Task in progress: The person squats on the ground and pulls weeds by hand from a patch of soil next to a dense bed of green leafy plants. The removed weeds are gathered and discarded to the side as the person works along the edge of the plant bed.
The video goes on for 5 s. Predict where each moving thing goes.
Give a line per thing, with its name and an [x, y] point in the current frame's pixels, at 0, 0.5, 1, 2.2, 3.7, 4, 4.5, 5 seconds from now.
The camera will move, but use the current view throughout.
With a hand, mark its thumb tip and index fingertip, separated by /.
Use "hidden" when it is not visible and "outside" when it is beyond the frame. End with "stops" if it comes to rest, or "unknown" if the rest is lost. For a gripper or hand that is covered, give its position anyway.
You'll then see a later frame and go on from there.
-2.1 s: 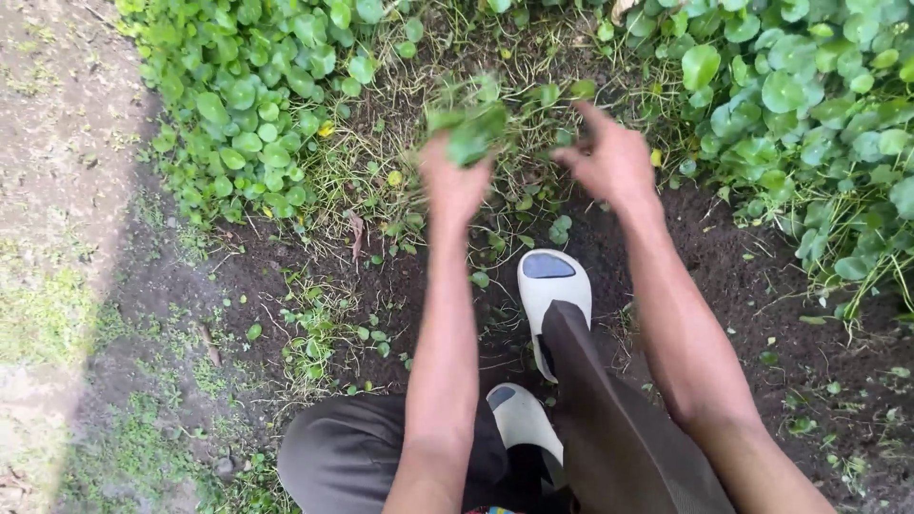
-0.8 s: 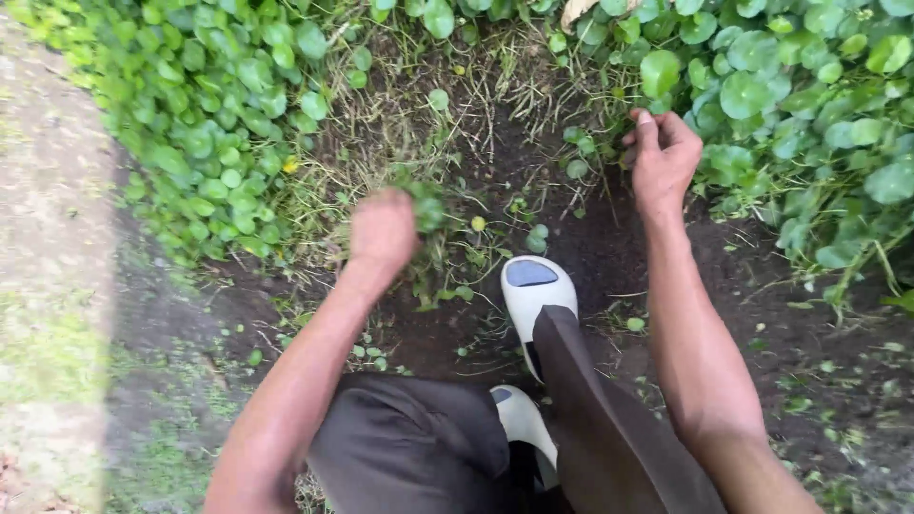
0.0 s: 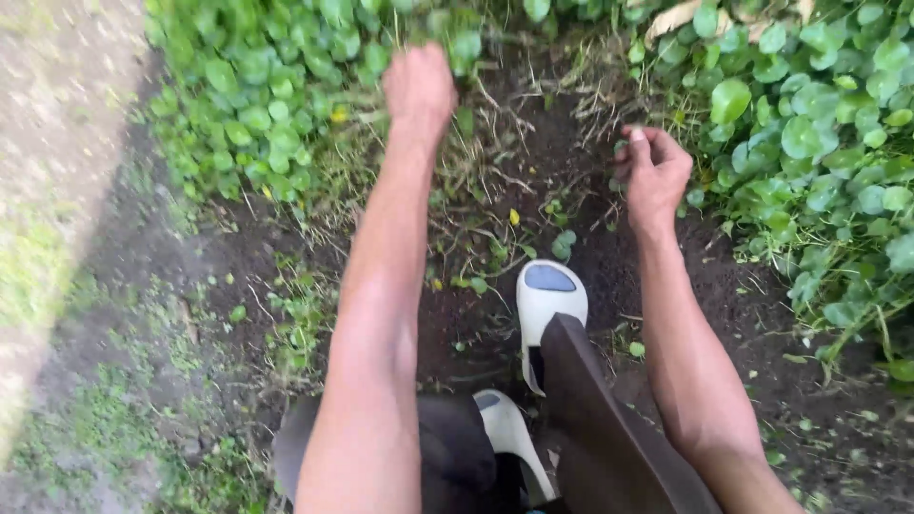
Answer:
bunch of pulled weeds with roots: [450, 43] [503, 50] [396, 119] [426, 159] [340, 161] [343, 178] [363, 167] [324, 166]
left hand: [416, 79]/[432, 88] [489, 99]/[486, 102] [375, 163]/[380, 165] [462, 179]/[446, 166] [373, 190]/[346, 163] [409, 118]/[359, 69] [405, 107]/[391, 119] [345, 199]/[344, 184]
right hand: [636, 132]/[622, 131] [605, 129]/[591, 132] [655, 144]/[642, 145] [524, 115]/[493, 72] [465, 131]/[456, 106] [418, 201]/[413, 167] [426, 199]/[412, 168] [408, 221]/[404, 209]

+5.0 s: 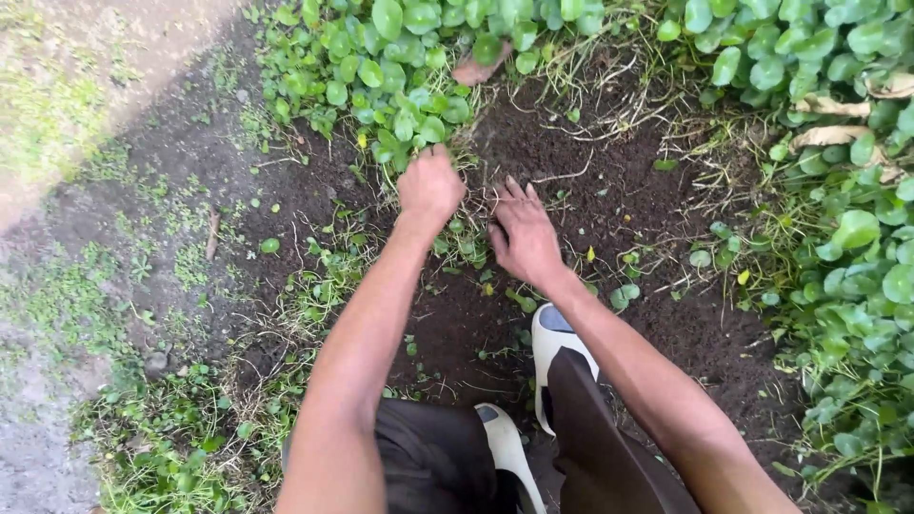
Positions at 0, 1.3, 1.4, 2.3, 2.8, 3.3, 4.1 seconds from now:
bunch of pulled weeds with roots: [433, 143] [420, 132] [410, 188] [416, 184] [418, 134] [415, 236] [361, 277]
left hand: [441, 182]/[442, 167] [459, 175]/[446, 137] [498, 161]/[456, 98] [441, 201]/[407, 175] [429, 150]/[418, 159] [469, 231]/[473, 247] [516, 208]/[466, 144]
right hand: [491, 226]/[490, 212] [502, 231]/[492, 207] [505, 230]/[493, 202] [452, 204]/[445, 194] [475, 193]/[458, 180] [448, 172]/[414, 162] [550, 150]/[536, 135]

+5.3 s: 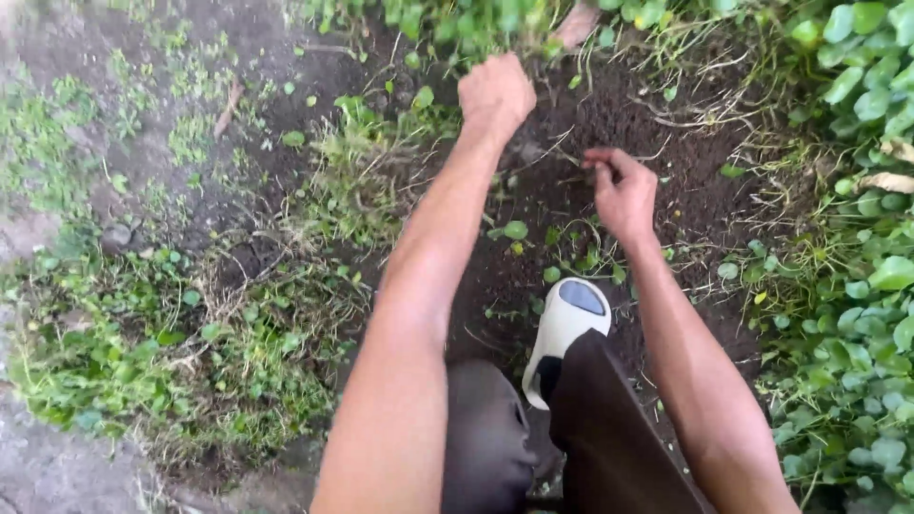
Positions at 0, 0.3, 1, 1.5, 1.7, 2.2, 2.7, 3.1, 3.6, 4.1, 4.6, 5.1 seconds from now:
left hand: [507, 88]/[511, 102] [484, 232]/[475, 244] [467, 123]/[455, 124] [600, 256]/[606, 258] [703, 187]/[710, 178] [648, 270]/[678, 242] [678, 250]/[672, 241] [670, 235]/[672, 224] [703, 275]/[709, 279] [665, 426]/[662, 427] [677, 274]/[685, 271] [702, 369]/[711, 359]
right hand: [603, 167]/[588, 154] [619, 157]/[605, 144] [621, 178]/[625, 176] [766, 308]/[760, 313] [684, 275]/[729, 259] [769, 308]/[779, 308] [741, 309]/[744, 301] [731, 332]/[719, 331] [741, 286]/[746, 287] [755, 390]/[774, 372] [736, 292]/[735, 299] [701, 281]/[722, 329]

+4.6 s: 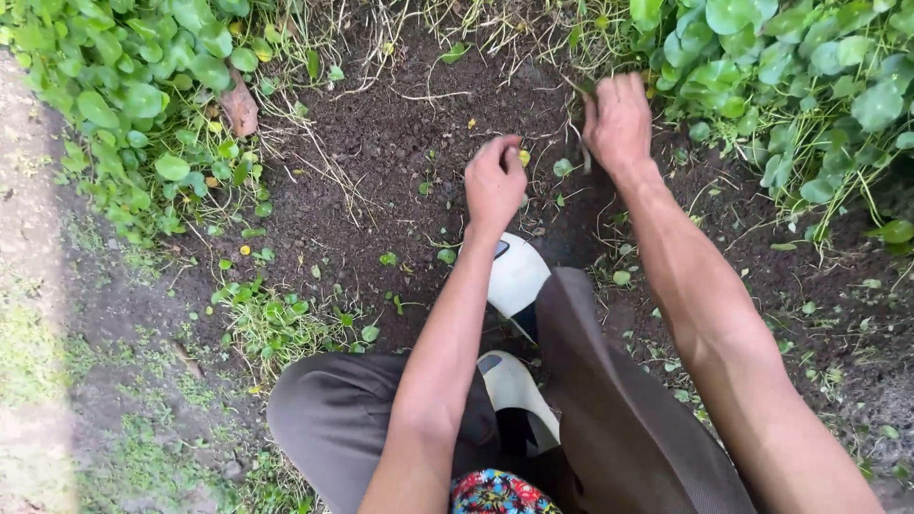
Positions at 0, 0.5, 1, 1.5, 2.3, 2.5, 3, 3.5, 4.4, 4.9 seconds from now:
left hand: [510, 153]/[518, 139] [619, 196]/[621, 179] [546, 147]/[546, 130] [614, 149]/[617, 146] [639, 82]/[613, 102] [640, 76]/[640, 101] [492, 124]/[513, 144] [241, 94]/[229, 144] [265, 424]/[214, 404] [154, 182]/[113, 162]
right hand: [593, 95]/[598, 101] [555, 121]/[610, 140] [621, 102]/[616, 104] [584, 87]/[628, 121] [629, 158]/[629, 167] [637, 147]/[645, 141] [687, 113]/[690, 85] [725, 190]/[730, 153] [624, 181]/[648, 150] [251, 59]/outside

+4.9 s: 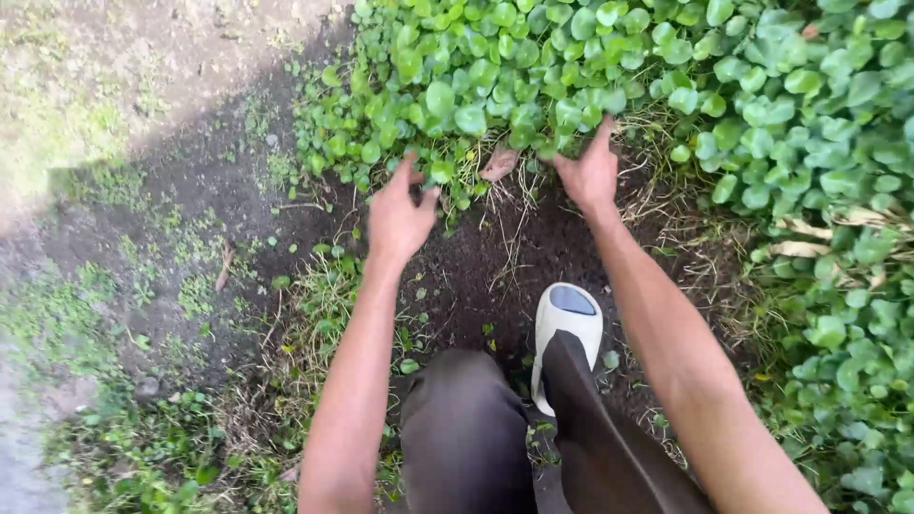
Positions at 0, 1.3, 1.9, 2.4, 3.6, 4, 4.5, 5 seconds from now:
handful of round-leaved weeds: hidden [586, 117] [597, 46] [562, 149] [577, 198] [572, 61] [517, 192] [533, 64]
handful of round-leaved weeds: hidden [651, 139] [638, 145] [677, 134] [686, 140] [674, 128] [599, 78] [597, 166]
left hand: [437, 193]/[417, 153] [578, 149]/[587, 149] [589, 118]/[595, 46] [562, 166]/[568, 192] [593, 209]/[581, 215] [583, 95]/[556, 64] [529, 203]/[529, 204] [546, 69]/[513, 61]
right hand: [539, 154]/[602, 120] [629, 158]/[659, 138] [626, 194]/[632, 182] [649, 143]/[668, 138] [674, 158]/[674, 150] [666, 142]/[670, 143] [595, 99]/[597, 72] [572, 181]/[582, 180]

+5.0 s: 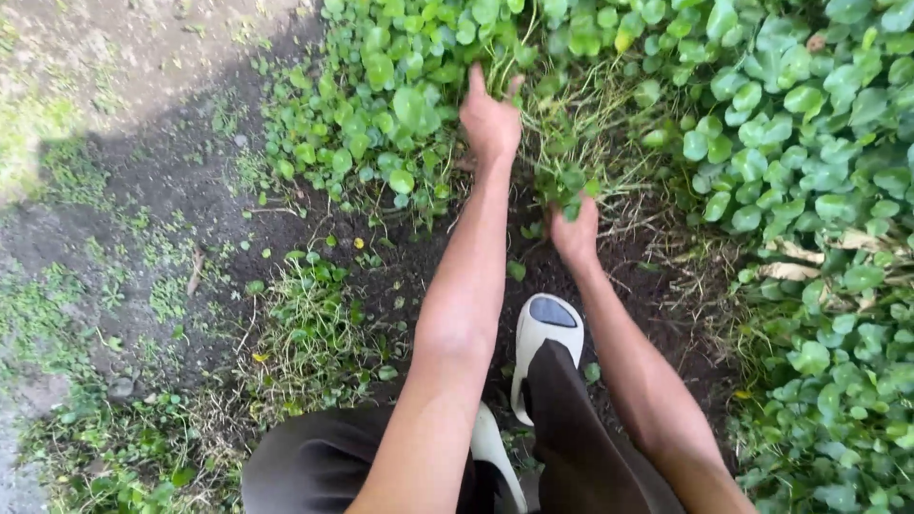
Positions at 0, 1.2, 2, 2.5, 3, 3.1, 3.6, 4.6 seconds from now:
handful of round-leaved weeds: [500, 71] [450, 147] [406, 110] [412, 228] [438, 52] [433, 94] [425, 188] [412, 194]
handful of round-leaved weeds: [568, 178] [516, 144] [502, 183] [482, 100] [536, 162] [543, 125] [481, 37] [466, 43]
left hand: [513, 77]/[479, 67] [472, 183]/[447, 156] [432, 137]/[399, 123] [423, 221]/[407, 213] [456, 86]/[427, 74] [449, 120]/[421, 108] [428, 194]/[416, 181] [430, 190]/[419, 183]
right hand: [542, 193]/[554, 192] [507, 169]/[504, 177] [486, 219]/[484, 214] [483, 149]/[482, 131] [517, 175]/[544, 172] [526, 128]/[563, 135] [493, 72]/[490, 58] [454, 74]/[462, 62]

